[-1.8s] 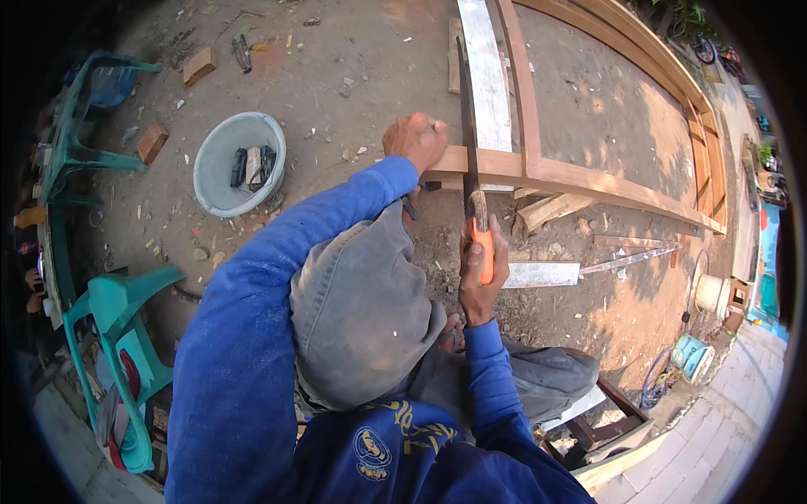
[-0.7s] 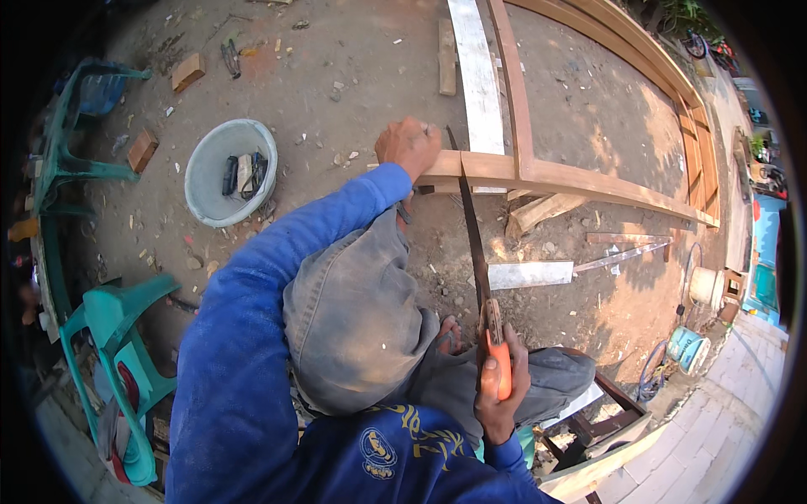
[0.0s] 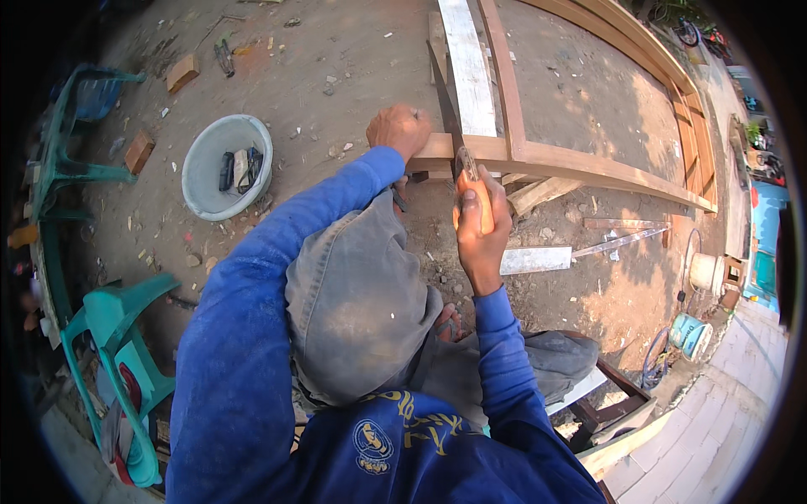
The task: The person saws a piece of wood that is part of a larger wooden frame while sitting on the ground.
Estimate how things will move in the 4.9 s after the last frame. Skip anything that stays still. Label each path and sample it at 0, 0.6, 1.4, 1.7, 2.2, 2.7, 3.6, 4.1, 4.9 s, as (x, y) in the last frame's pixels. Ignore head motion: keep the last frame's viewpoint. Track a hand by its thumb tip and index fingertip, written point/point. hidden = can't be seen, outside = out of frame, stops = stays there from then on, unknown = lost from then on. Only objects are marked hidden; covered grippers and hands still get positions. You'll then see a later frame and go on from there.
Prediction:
hand saw with orange handle: (458, 139) (448, 157) (457, 297) (453, 144) (441, 180) (438, 217) (451, 166) (451, 212) (449, 209)
left hand: (420, 115)/(408, 120) (395, 119)/(384, 127) (389, 118)/(378, 130) (401, 121)/(390, 129) (392, 119)/(376, 130) (372, 112)/(358, 121) (417, 117)/(406, 124) (405, 120)/(396, 125) (406, 119)/(395, 126)
right hand: (470, 194)/(481, 171) (448, 213)/(461, 185) (459, 347)/(479, 317) (453, 209)/(473, 182) (438, 231)/(456, 200) (437, 279)/(459, 241) (464, 230)/(478, 202) (465, 276)/(477, 248) (461, 277)/(476, 250)

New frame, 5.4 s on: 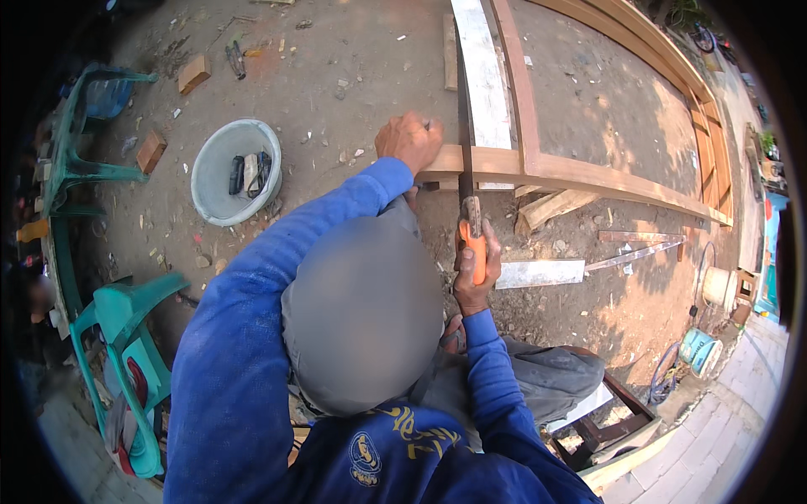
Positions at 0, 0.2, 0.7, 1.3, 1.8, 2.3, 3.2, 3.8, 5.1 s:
hand saw with orange handle: (468, 176) (470, 170) (483, 164) (476, 149) (478, 162) (475, 186) (477, 181) (472, 155) (477, 286)
right hand: (466, 248)/(485, 222) (469, 241)/(489, 214) (486, 217)/(505, 191) (482, 196)/(498, 172) (484, 230)/(501, 203) (480, 256)/(498, 230) (468, 248)/(490, 223) (467, 214)/(486, 188) (481, 368)/(503, 337)

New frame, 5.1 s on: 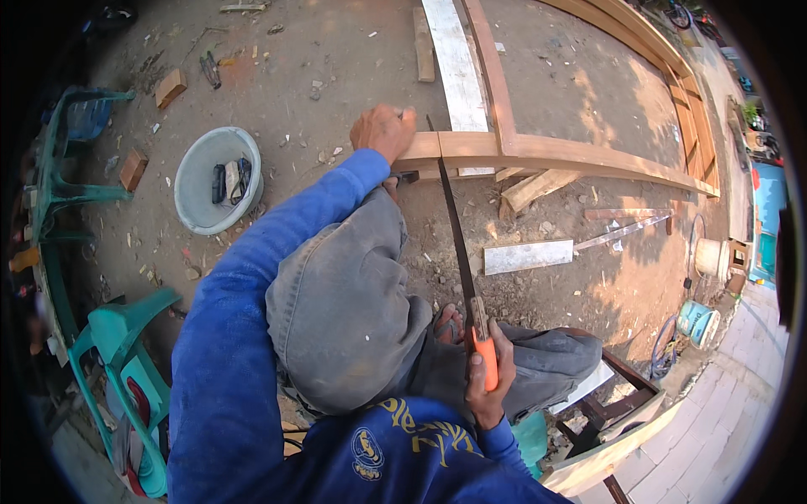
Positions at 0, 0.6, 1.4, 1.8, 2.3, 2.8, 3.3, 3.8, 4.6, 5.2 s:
hand saw with orange handle: (465, 272) (463, 269) (448, 155) (464, 253) (454, 202) (444, 158) (442, 143) (445, 142) (459, 266) (463, 281)
right hand: (477, 354)/(496, 322) (470, 339)/(490, 308) (449, 223)/(469, 196) (474, 325)/(494, 291) (469, 269)/(485, 239) (452, 229)/(471, 199) (444, 207)/(463, 179) (450, 206)/(468, 178) (465, 332)/(482, 301) (467, 350)/(485, 322)

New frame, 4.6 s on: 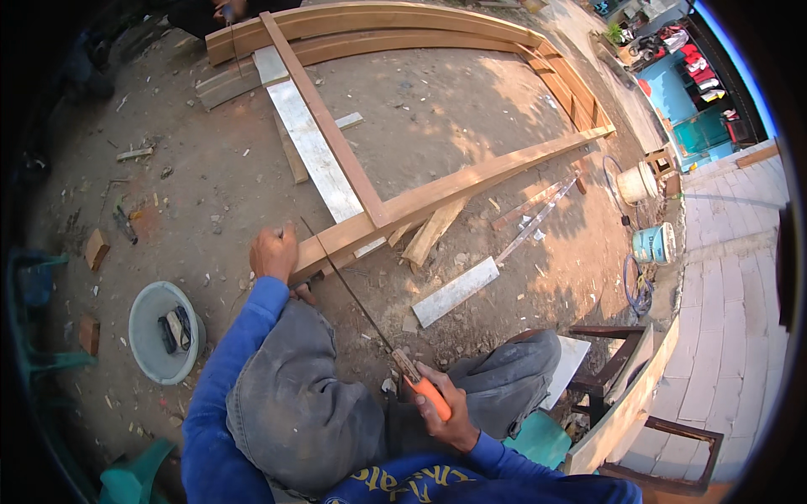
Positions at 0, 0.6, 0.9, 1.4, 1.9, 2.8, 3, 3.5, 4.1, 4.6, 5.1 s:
hand saw with orange handle: (382, 339) (393, 348) (329, 248) (385, 341) (357, 295) (324, 237) (365, 304) (355, 286) (373, 313) (330, 238) (324, 235)
left hand: (288, 224)/(282, 236) (296, 222)/(289, 236) (293, 224)/(288, 236) (288, 223)/(282, 236) (282, 221)/(275, 232) (297, 219)/(291, 229) (295, 221)/(289, 232) (296, 221)/(291, 234) (295, 222)/(288, 233) (296, 220)/(289, 234) (315, 238)/(293, 242)
right hand: (413, 389)/(415, 358) (425, 402)/(427, 373) (354, 305)/(359, 276) (413, 393)/(415, 359) (381, 349)/(386, 314) (359, 295)/(364, 265) (399, 351)/(402, 319) (388, 338)/(392, 308) (405, 367)/(409, 335) (360, 297)/(365, 268) (351, 279)/(354, 250)

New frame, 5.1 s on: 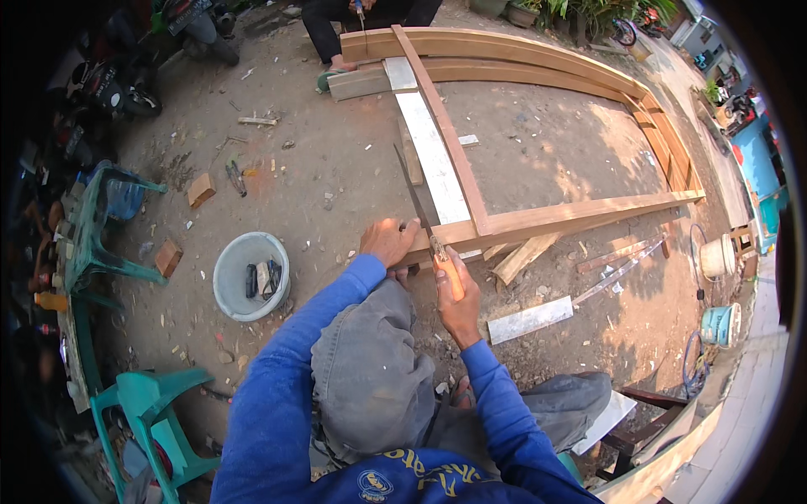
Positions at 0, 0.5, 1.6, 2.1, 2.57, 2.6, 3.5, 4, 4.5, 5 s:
hand saw with orange handle: (427, 229) (458, 324) (460, 308) (440, 264) (432, 229) (434, 239) (450, 289) (460, 325) (458, 339) (428, 246)
left hand: (417, 232)/(395, 232) (406, 262)/(397, 246) (408, 255)/(408, 244) (414, 259)/(403, 244) (412, 258)/(402, 242) (409, 259)/(399, 242) (408, 255)/(408, 243) (400, 251)/(402, 239) (396, 258)/(393, 240) (402, 264)/(398, 240)
right hand: (442, 272)/(451, 250) (471, 372)/(482, 340) (481, 360)/(490, 332) (457, 312)/(467, 285) (441, 265)/(452, 241) (443, 284)/(455, 258) (471, 342)/(480, 314) (477, 373)/(488, 344) (472, 391)/(483, 359) (434, 300)/(449, 270)

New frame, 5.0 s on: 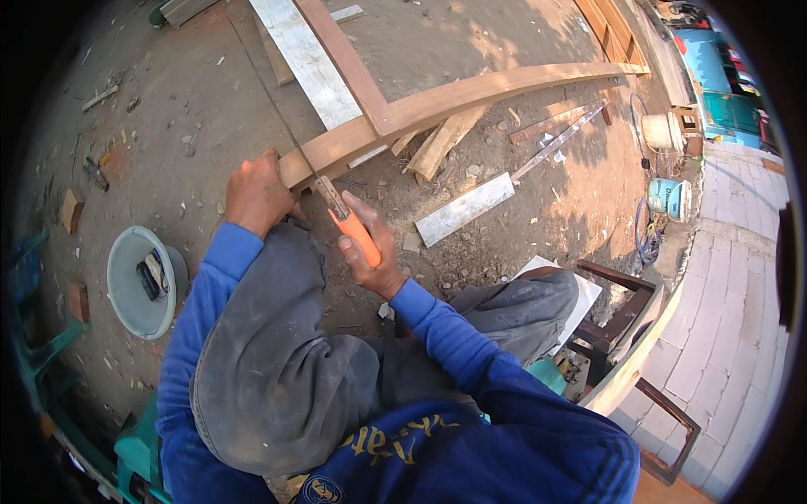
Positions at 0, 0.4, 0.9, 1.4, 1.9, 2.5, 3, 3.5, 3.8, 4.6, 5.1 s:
hand saw with orange handle: (310, 166) (389, 274) (367, 254) (322, 198) (304, 164) (328, 196) (311, 159) (315, 150) (389, 278) (323, 158) (393, 289)
left hand: (289, 192)/(276, 164) (288, 193)/(276, 168) (285, 187)/(275, 171) (287, 189)/(276, 170) (285, 187)/(280, 175) (283, 183)/(280, 178) (283, 183)/(283, 177) (288, 181)/(287, 174) (281, 188)/(280, 179) stops
right hand: (339, 236)/(347, 190) (425, 343)/(431, 295) (410, 316)/(416, 271) (373, 257)/(375, 218) (357, 227)/(360, 188) (376, 252)/(380, 212) (361, 224)/(364, 186) (358, 212)/(363, 174) (426, 340)/(428, 297) (355, 225)/(362, 184) (434, 357)/(441, 312)

